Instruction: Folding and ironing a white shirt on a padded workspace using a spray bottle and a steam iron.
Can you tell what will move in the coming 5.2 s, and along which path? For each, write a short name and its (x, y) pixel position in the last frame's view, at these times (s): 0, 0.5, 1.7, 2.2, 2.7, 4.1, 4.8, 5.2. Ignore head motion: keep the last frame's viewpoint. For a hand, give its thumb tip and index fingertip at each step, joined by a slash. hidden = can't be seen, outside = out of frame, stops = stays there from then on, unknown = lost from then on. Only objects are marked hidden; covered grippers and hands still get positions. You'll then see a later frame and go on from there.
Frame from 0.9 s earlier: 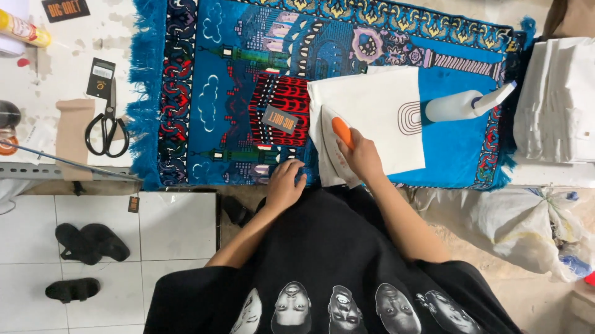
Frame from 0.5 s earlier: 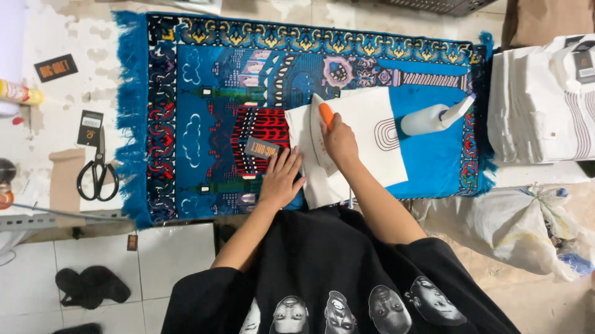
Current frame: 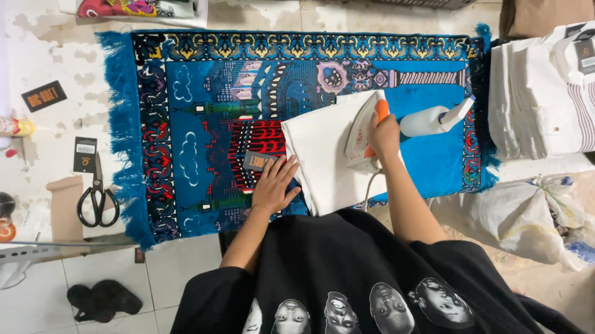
steam iron with orange handle: (367, 133) (364, 122) (396, 176) (325, 180) (317, 176) (373, 185) (374, 150) (366, 125)
right hand: (377, 113)/(382, 121) (372, 103)/(377, 110) (400, 167)/(405, 171) (323, 181)/(337, 180) (314, 175)/(328, 175) (372, 181)/(383, 184) (368, 140)/(382, 144) (362, 113)/(366, 117)

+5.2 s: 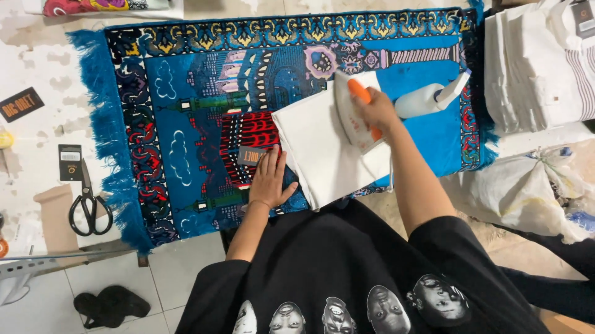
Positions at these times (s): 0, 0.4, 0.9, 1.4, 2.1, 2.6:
steam iron with orange handle: (357, 109) (327, 178) (423, 216) (490, 141) (481, 143) (481, 143)
folded white shirt: (332, 139) (332, 139) (332, 139) (339, 137) stops
left hand: (297, 182)/(286, 152) (293, 181)/(275, 151) (294, 175)/(276, 151) (308, 175)/(279, 175) (337, 167)/(320, 157) (326, 173)/(319, 160)
right hand: (352, 97)/(357, 100) (318, 180)/(326, 175) (421, 224)/(424, 212) (476, 141)/(488, 137) (366, 200)/(387, 168) (393, 171)/(379, 159)

